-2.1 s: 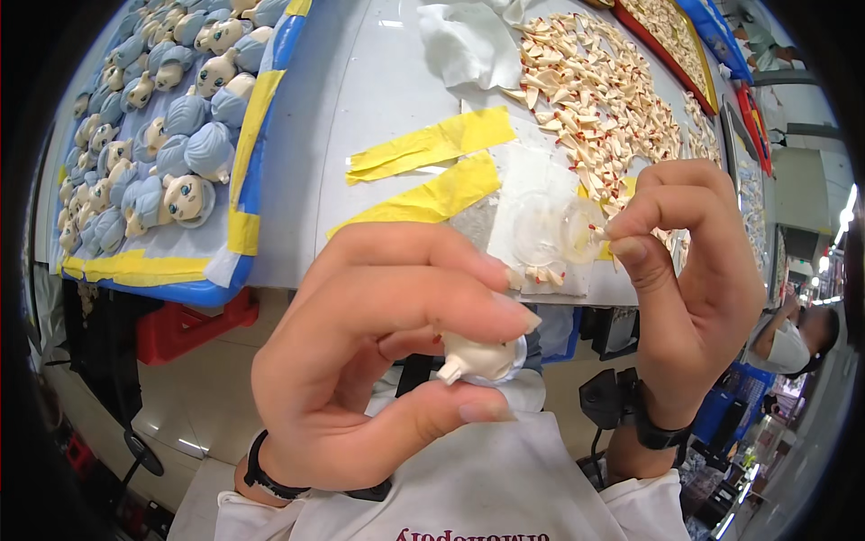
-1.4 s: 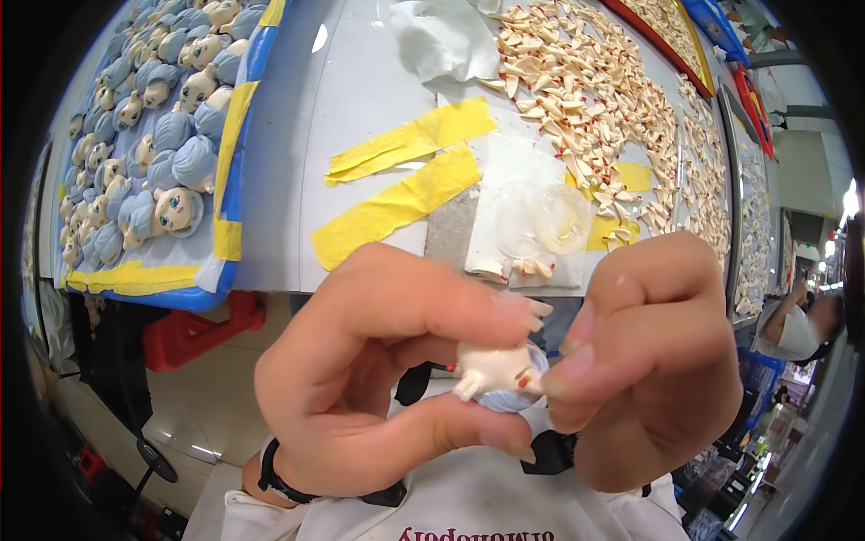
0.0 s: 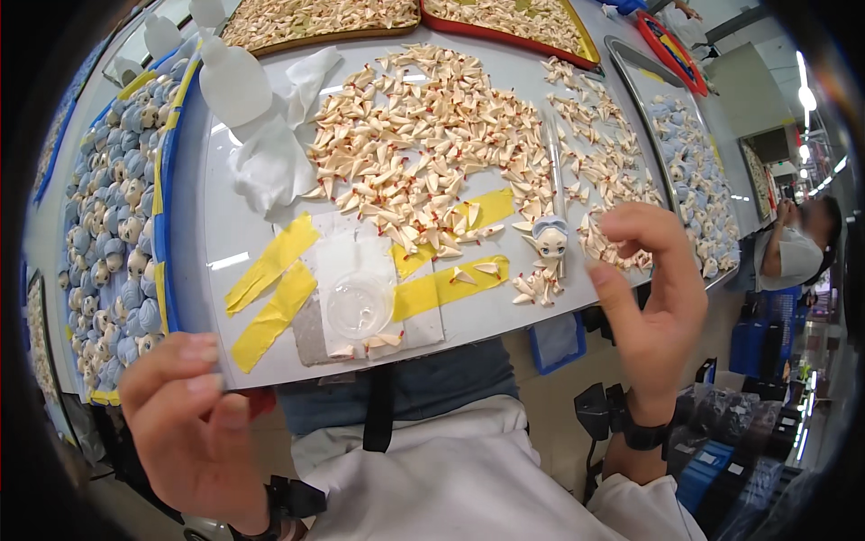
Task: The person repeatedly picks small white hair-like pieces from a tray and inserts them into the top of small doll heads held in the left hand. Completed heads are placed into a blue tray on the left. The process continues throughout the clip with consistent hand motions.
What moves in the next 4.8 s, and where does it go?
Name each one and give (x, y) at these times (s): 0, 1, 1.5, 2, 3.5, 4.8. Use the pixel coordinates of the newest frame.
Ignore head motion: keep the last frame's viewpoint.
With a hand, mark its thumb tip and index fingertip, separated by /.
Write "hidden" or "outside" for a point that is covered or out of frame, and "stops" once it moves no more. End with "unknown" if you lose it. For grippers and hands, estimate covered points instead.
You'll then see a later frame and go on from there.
blue-haired doll head: (549, 238) (693, 213) (701, 220) hidden hidden hidden
blue-haired doll head: hidden hidden hidden (501, 439) (422, 429) (418, 441)
left hand: (244, 399)/(204, 373) (124, 339)/(108, 295) (122, 346)/(107, 300) (502, 481)/(510, 460) (412, 466)/(404, 404) (432, 489)/(416, 415)
right hand: (603, 265)/(612, 230) (704, 227)/(703, 204) (699, 233)/(707, 204) (507, 488)/(508, 394) (591, 210)/(592, 201) (624, 279)/(611, 258)

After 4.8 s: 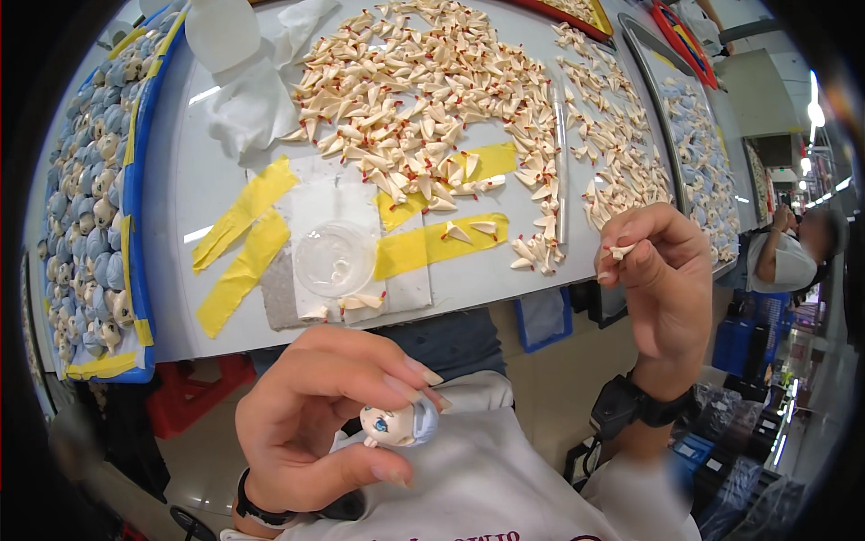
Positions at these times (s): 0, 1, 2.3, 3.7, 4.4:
blue-haired doll head: (399, 422) (422, 418) (426, 419) (436, 414) (355, 440)
cream pointed ear piece: (620, 252) (596, 152) hidden hidden hidden
cream pointed ear piece: hidden hidden hidden (530, 260) (608, 297)
left hand: (413, 478)/(397, 391) (439, 456)/(419, 393) (442, 449)/(433, 397) (452, 447)/(443, 392) (365, 490)/(345, 400)
right hand: (636, 251)/(621, 229) (622, 164)/(617, 146) (685, 158)/(672, 145) (554, 272)/(558, 255) (604, 304)/(603, 276)

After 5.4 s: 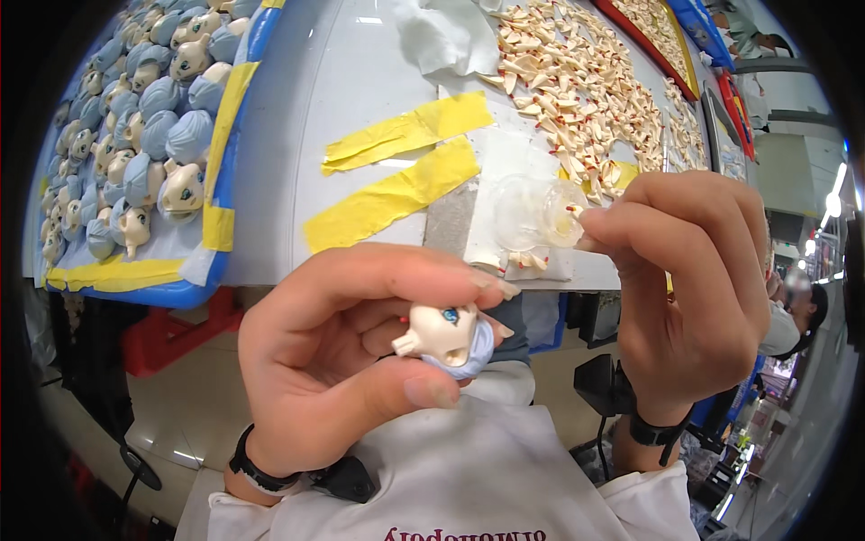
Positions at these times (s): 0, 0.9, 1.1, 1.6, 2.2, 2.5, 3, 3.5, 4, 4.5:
blue-haired doll head: (449, 338) (524, 369) (525, 373) (735, 280) hidden hidden hidden hidden hidden hidden
blue-haired doll head: hidden hidden hidden hidden hidden hidden (74, 211) (458, 316) (456, 313) (422, 319)
cream pointed ear piece: (577, 215) (546, 371) (563, 377) hidden hidden hidden hidden hidden hidden hidden
left hand: (477, 395)/(430, 263) (551, 471)/(488, 330) (555, 465)/(506, 338) unknown
right hand: (609, 220)/(621, 213) (557, 375)/(594, 369) (556, 423)/(641, 328) (735, 284)/(736, 268) (700, 240)/(705, 219) (696, 229)/(698, 216) (732, 220)/(728, 213) (748, 212)/(741, 199) (721, 208)/(711, 188) (694, 163)/(691, 139)

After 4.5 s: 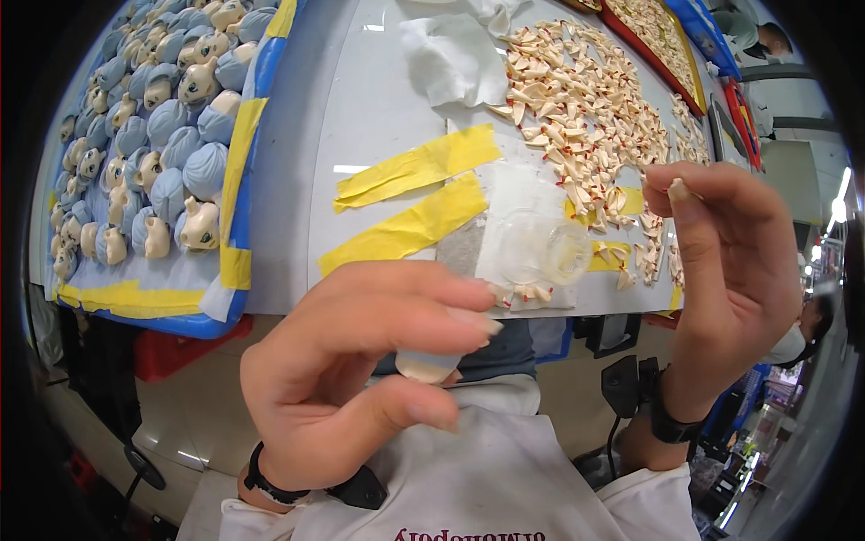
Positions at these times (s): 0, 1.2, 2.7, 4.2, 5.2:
blue-haired doll head: (427, 360) (502, 362) (449, 341) (480, 400) (500, 379)
cream pointed ear piece: (677, 185) (614, 348) (409, 353) (438, 383) (458, 372)
cream pointed ear piece: hidden hidden hidden (649, 280) (596, 255)
left hand: (486, 430)/(436, 310) (515, 439)/(495, 315) (503, 423)/(434, 303) (490, 445)/(473, 375) (503, 437)/(496, 340)
right hand: (697, 195)/(696, 172) (598, 346)/(647, 321) (691, 268)/(693, 251) (645, 297)/(667, 266) (630, 269)/(634, 275)

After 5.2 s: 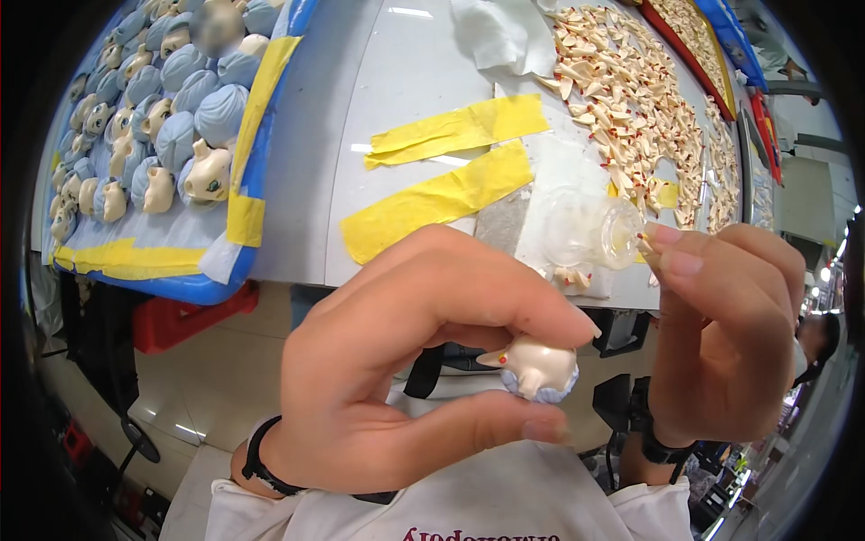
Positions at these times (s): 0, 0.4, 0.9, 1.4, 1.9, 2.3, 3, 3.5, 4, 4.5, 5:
blue-haired doll head: (539, 368) (530, 370) (529, 361) (540, 381) (550, 377) (768, 294) hidden hidden hidden hidden hidden
blue-haired doll head: hidden hidden hidden hidden hidden hidden hidden (104, 166) (497, 345) (447, 352) (487, 348)
cream pointed ear piece: (493, 358) (483, 361) (485, 356) (500, 385) hidden hidden hidden hidden hidden hidden hidden
cream pointed ear piece: (643, 242) (621, 247) (621, 238) (579, 383) (586, 376) hidden hidden hidden hidden hidden hidden
cream pointed ear piece: hidden hidden hidden hidden hidden hidden hidden hidden hidden (721, 235) (630, 250)
left hand: (534, 432)/(543, 323) (524, 435)/(531, 330) (565, 447)/(525, 295) (559, 452)/(528, 327) (568, 418)/(562, 330) (197, 259)/(120, 162) (106, 192)/(104, 141) (84, 180)/(89, 151) (553, 412)/(438, 287) (487, 433)/(456, 284) (518, 409)/(455, 281)
right hand: (673, 261)/(685, 265) (655, 255)/(669, 267) (660, 262)/(684, 271) (585, 380)/(672, 432) (607, 428)/(699, 362) (765, 292)/(769, 273) (725, 247)/(728, 237) (767, 256)/(765, 236) (735, 242)/(741, 225) (728, 238)/(734, 216) (652, 247)/(666, 220)

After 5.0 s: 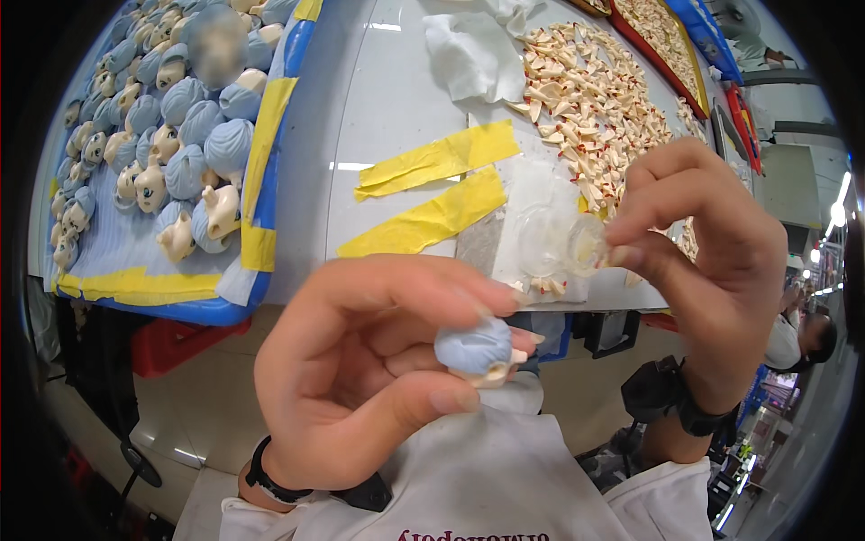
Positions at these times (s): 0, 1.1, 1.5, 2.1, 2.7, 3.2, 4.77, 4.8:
blue-haired doll head: (476, 350) (555, 409) (513, 358) (479, 350) (465, 363) (495, 360) (503, 364) (504, 362)
cream pointed ear piece: (603, 257) (567, 413) (539, 372) (501, 364) (487, 375) (483, 390) hidden hidden
cream pointed ear piece: hidden hidden hidden hidden hidden (662, 312) (586, 377) (587, 380)
left hand: (504, 399)/(445, 296) (554, 425)/(562, 368) (525, 399)/(525, 338) (506, 397)/(481, 318) (499, 412)/(463, 323) (555, 446)/(470, 295) (563, 453)/(514, 323) (563, 452)/(508, 320)
right hand: (624, 253)/(634, 228) (576, 385)/(608, 392) (590, 366)/(651, 330) (669, 222)/(676, 214) (707, 236)/(717, 221) (666, 307)/(679, 287) (600, 381)/(629, 357) (600, 384)/(630, 357)

